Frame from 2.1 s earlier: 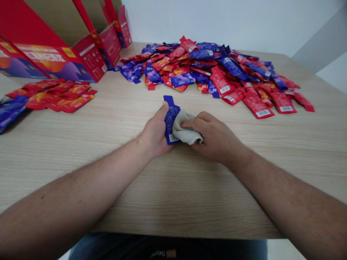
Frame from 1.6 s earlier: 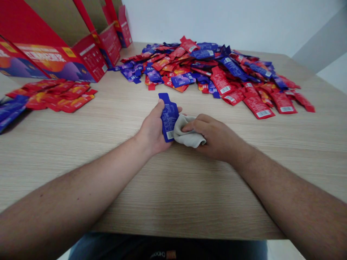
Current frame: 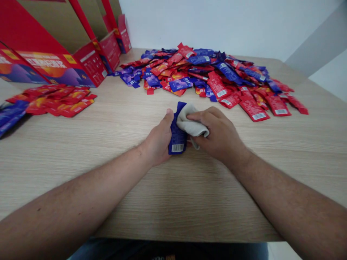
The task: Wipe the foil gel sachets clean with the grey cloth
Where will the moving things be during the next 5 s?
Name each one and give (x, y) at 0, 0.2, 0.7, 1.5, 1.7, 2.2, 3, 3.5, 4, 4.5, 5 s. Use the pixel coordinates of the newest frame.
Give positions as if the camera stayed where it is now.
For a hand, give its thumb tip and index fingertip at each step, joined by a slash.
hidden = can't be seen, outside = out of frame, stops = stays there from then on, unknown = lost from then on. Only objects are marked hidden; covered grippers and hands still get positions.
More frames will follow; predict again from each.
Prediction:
grey cloth: (190, 122) (191, 125) (203, 115) (184, 133) (187, 129) (181, 143) (178, 149) (187, 139) (188, 139) (188, 134) (181, 143)
blue foil gel sachet: (178, 133) (179, 141) (183, 137) (175, 146) (177, 142) (175, 121) (172, 122) (168, 127) (167, 126) (174, 133) (173, 126)
left hand: (171, 109)/(192, 116) (176, 111)/(194, 122) (180, 111)/(196, 131) (174, 111)/(194, 118) (175, 111)/(195, 119) (170, 109)/(190, 115) (162, 107)/(181, 113) (158, 105)/(178, 109) (158, 102)/(176, 105) (167, 108)/(187, 114) (171, 111)/(192, 119)
right hand: (192, 134)/(185, 121) (193, 132)/(187, 117) (197, 124)/(193, 112) (188, 142)/(180, 127) (190, 140)/(182, 125) (184, 157)/(174, 144) (184, 159)/(172, 150) (189, 149)/(181, 140) (191, 149)/(184, 141) (190, 143)/(183, 132) (184, 154)/(175, 142)

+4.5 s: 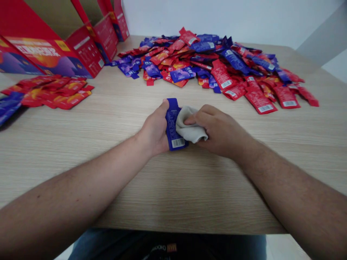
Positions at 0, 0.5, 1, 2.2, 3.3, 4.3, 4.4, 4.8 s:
grey cloth: (189, 126) (181, 136) (181, 141) (190, 129) (185, 137) (188, 125) (187, 132) (190, 128)
blue foil gel sachet: (174, 126) (173, 118) (172, 114) (175, 132) (173, 149) (179, 144) (178, 148) (180, 144)
left hand: (167, 99)/(188, 105) (172, 102)/(194, 111) (163, 98)/(183, 106) (170, 103)/(187, 111) (180, 102)/(193, 113) (178, 106)/(188, 113) stops
right hand: (191, 136)/(183, 125) (185, 147)/(176, 135) (187, 152)/(174, 144) (194, 139)/(183, 129) (191, 147)/(180, 137) (192, 136)/(183, 124) (192, 143)/(181, 132) (194, 141)/(184, 131)

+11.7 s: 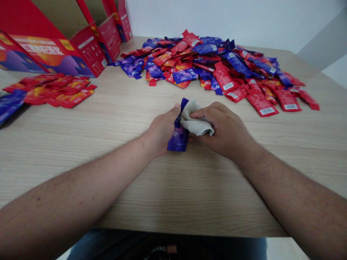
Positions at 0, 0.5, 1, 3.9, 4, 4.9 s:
grey cloth: (194, 121) (187, 128) (190, 136) hidden (213, 120) (202, 119)
blue foil gel sachet: (178, 131) (177, 136) (176, 123) hidden hidden hidden
left hand: (180, 102)/(191, 111) (179, 105)/(191, 109) (175, 104)/(191, 109) outside (6, 86)/(14, 78) (170, 91)/(173, 85)
right hand: (194, 132)/(190, 119) (190, 142)/(181, 130) (193, 146)/(184, 136) unknown

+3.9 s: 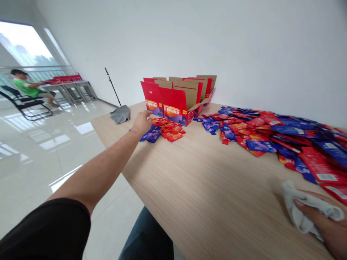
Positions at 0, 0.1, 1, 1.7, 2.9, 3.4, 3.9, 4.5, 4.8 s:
grey cloth: hidden (302, 208) (285, 198) (278, 196) (281, 190) (274, 191) (257, 200) (250, 206) (250, 202)
blue foil gel sachet: (261, 146) (261, 146) (261, 146) (270, 147) (256, 192) (255, 197) (243, 202) (257, 181) (256, 179)
left hand: (151, 118)/(152, 113) (158, 124)/(160, 121) (241, 151)/(244, 146) (264, 151)/(258, 140) (244, 168)/(270, 194) (249, 171)/(272, 200) (246, 170)/(268, 192) (245, 168)/(269, 186) (243, 167)/(269, 186)

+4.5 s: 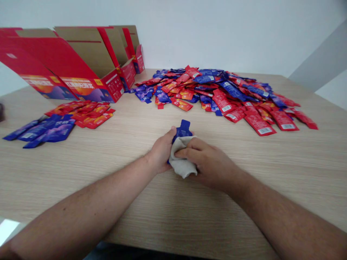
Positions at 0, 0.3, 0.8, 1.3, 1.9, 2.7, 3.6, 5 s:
grey cloth: (182, 157) (182, 154) (187, 145) (180, 157) (182, 157) (191, 138) (198, 129) (187, 143)
blue foil gel sachet: (182, 134) (181, 132) (177, 145) (182, 136) (179, 136) (180, 148) (182, 148) (175, 145)
left hand: (175, 127)/(193, 133) (174, 126)/(194, 133) (175, 127)/(194, 132) (177, 128)/(197, 134) (174, 127)/(192, 134) (178, 128)/(196, 133) (179, 130)/(194, 140) (172, 129)/(187, 131)
right hand: (185, 165)/(176, 154) (185, 163)/(176, 150) (188, 158)/(179, 145) (185, 164)/(175, 152) (185, 166)/(177, 154) (192, 149)/(184, 135) (199, 138)/(193, 125) (189, 155)/(181, 142)

